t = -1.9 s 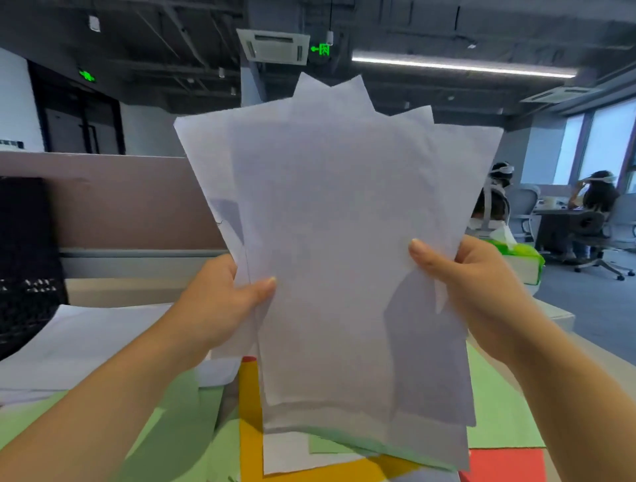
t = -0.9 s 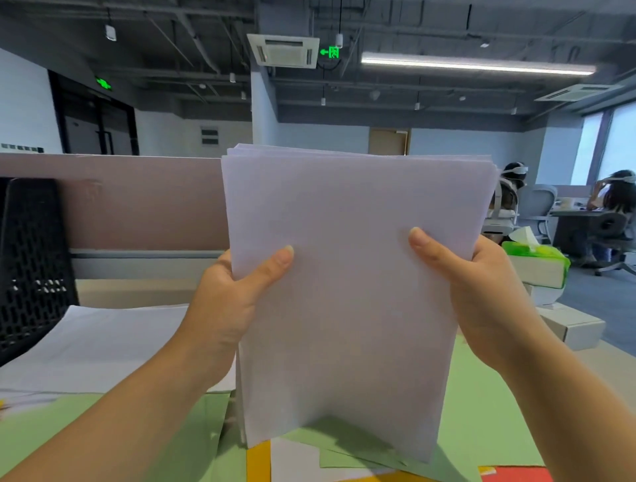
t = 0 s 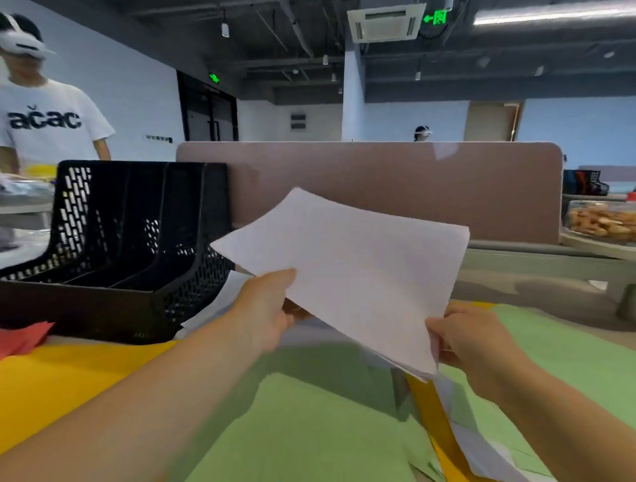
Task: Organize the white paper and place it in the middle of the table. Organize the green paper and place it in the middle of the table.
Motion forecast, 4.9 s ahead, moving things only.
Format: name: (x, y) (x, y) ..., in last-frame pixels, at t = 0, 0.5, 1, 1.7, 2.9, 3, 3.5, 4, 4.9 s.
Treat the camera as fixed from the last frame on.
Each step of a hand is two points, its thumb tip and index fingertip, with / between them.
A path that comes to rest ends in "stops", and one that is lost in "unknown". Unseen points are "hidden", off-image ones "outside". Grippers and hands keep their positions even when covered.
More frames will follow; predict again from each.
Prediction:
stack of white paper: (358, 273) (291, 307) stops
stack of green paper: (566, 363) (566, 363) (566, 363) outside outside outside (632, 425) outside outside
left hand: (298, 273)/(304, 266) (214, 317)/(218, 314) (375, 324)/(387, 320) (534, 417)/(502, 373) (521, 404)/(480, 364) (519, 403)/(477, 362) (527, 414)/(490, 367) (529, 401)/(504, 376) (490, 370)/(463, 340)
right hand: (432, 336)/(422, 335) (358, 315)/(359, 313) (533, 351)/(525, 359) outside outside outside outside outside outside

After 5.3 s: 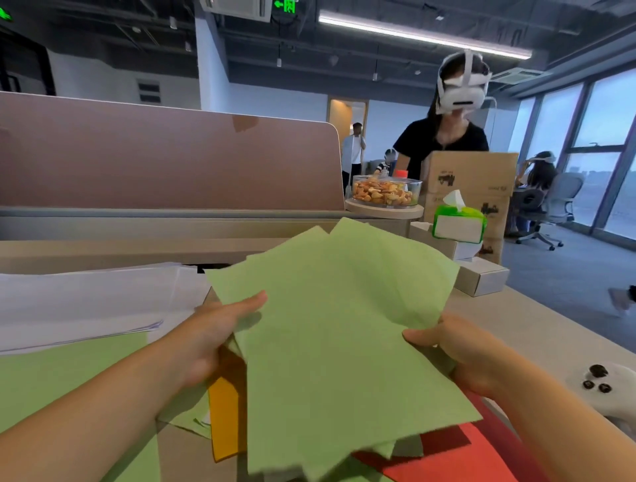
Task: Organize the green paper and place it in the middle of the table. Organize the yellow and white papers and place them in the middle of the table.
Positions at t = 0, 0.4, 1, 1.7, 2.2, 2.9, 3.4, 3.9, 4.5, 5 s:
stack of green paper: (338, 343) (331, 345) (332, 344) (340, 204) (341, 238) (339, 259) (267, 260) outside (65, 389) (65, 389)
yellow paper sheet: (278, 305) (278, 305) (278, 305) (278, 305) (278, 305) (278, 305) (278, 305) (278, 305) (278, 305) (329, 315)
left hand: (276, 304)/(273, 308) (260, 309)/(265, 306) (261, 284)/(274, 297) (269, 194)/(262, 193) (257, 181)/(260, 158) (274, 219)/(287, 215) (186, 185)/(203, 191) outside (167, 398)/(177, 354) (295, 329)/(278, 327)
right hand: (404, 340)/(391, 331) (422, 322)/(411, 326) (396, 303)/(381, 309) (440, 217)/(419, 224) (436, 227)/(419, 204) (428, 237)/(406, 217) (349, 259)/(331, 258) (85, 452)/(95, 456) (305, 347)/(300, 365) (441, 312)/(440, 302)

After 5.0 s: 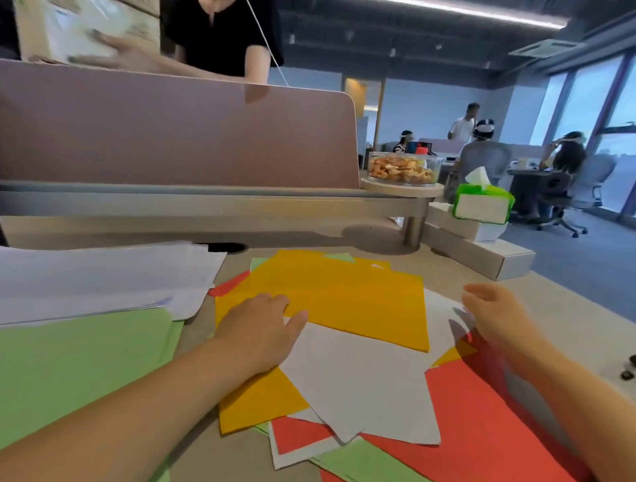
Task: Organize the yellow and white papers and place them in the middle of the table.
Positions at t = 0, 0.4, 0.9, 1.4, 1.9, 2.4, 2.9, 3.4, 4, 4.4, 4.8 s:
yellow paper sheet: (343, 295) (347, 324) (368, 368) (378, 355) (401, 310) (380, 296) (377, 279) (255, 278) (223, 282) (33, 331) outside
white paper sheet: (348, 373) (335, 389) (430, 304) (445, 274) (383, 383) (340, 404) (238, 318) outside outside stops
left hand: (307, 309)/(289, 307) (305, 318)/(286, 292) (282, 321)/(290, 275) (301, 314)/(294, 283) (314, 302)/(316, 320) (312, 302)/(313, 308) (243, 247)/(252, 267) (28, 322)/(38, 317) (23, 288)/(29, 315) outside unknown
right hand: (462, 295)/(461, 285) (428, 309)/(433, 292) (489, 296)/(484, 300) (436, 330)/(456, 329) (462, 323)/(461, 331) (451, 311)/(432, 303) (438, 296)/(427, 301) (266, 308)/(269, 310) (201, 292)/(202, 304) outside outside

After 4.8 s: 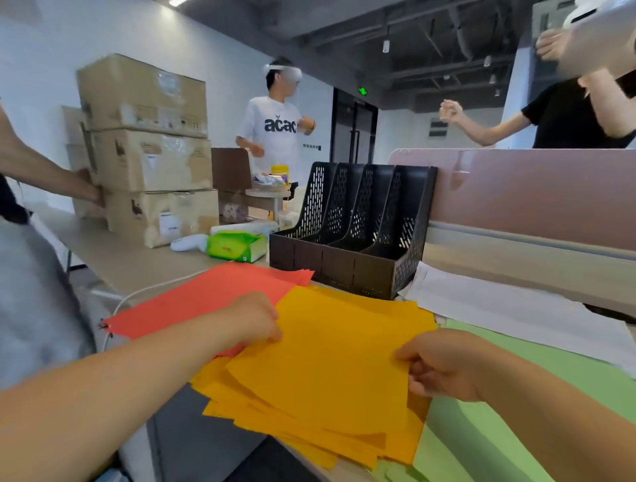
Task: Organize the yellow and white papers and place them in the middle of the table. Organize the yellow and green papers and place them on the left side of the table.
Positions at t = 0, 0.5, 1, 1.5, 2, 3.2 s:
yellow paper sheet: (333, 358) (315, 319) stops
left hand: (280, 336)/(276, 324) (438, 327)/(442, 315) outside outside outside outside
right hand: (398, 361)/(405, 358) (558, 377)/(551, 380) outside outside outside outside

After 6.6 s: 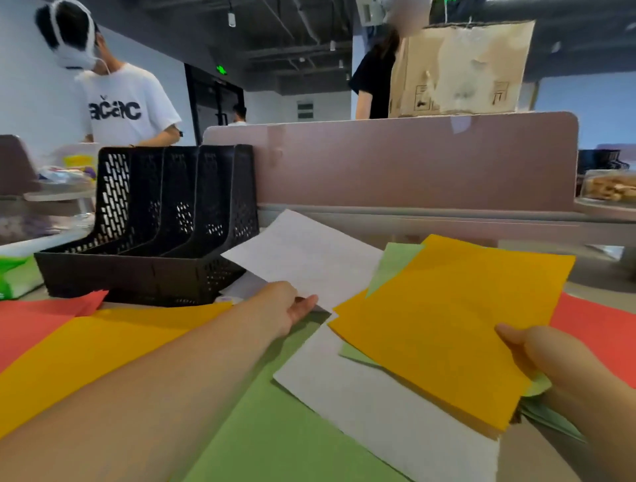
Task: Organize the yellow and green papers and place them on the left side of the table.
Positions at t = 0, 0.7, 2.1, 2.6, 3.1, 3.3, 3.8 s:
pair of yellow paper sheets: (452, 323) (448, 286) hidden hidden (489, 440) (514, 467) outside
white paper sheet: (308, 258) (290, 268) hidden hidden hidden hidden hidden
white paper sheet: (388, 407) (375, 355) (324, 280) stops
green paper sheet: (393, 266) (402, 227) hidden hidden (308, 412) (312, 431) (360, 435)
left hand: (291, 291)/(298, 288) (335, 299)/(327, 303) unknown
right hand: (489, 326)/(507, 335) (474, 302)/(477, 303) unknown

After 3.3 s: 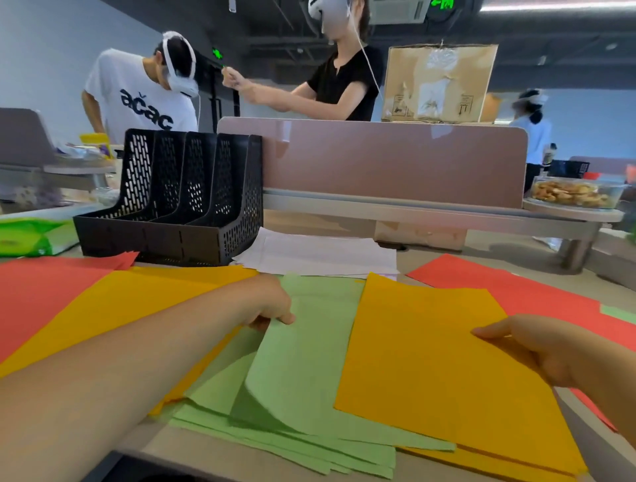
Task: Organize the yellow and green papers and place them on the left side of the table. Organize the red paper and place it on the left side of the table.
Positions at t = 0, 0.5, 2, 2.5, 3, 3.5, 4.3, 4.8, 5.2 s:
pair of yellow paper sheets: (447, 368) (537, 340) (148, 333) (178, 301) hidden hidden hidden hidden hidden
green paper sheet: (310, 353) (345, 354) (376, 293) stops
stack of red paper: (527, 296) (527, 296) (527, 296) (527, 296) (530, 327) (531, 338) (562, 342) (558, 340) (551, 347)
left hand: (292, 316)/(277, 314) (339, 358)/(321, 331) (67, 311)/(86, 291) (381, 284)/(391, 277) (503, 307)/(473, 291) (493, 304)/(474, 289) (494, 302)/(471, 292) (480, 291)/(456, 290) (482, 294)/(457, 278)
right hand: (473, 342)/(477, 349) (568, 270)/(577, 276) (230, 288)/(231, 283) (500, 296)/(488, 291) (617, 313)/(618, 311) outside outside outside outside/(633, 324)

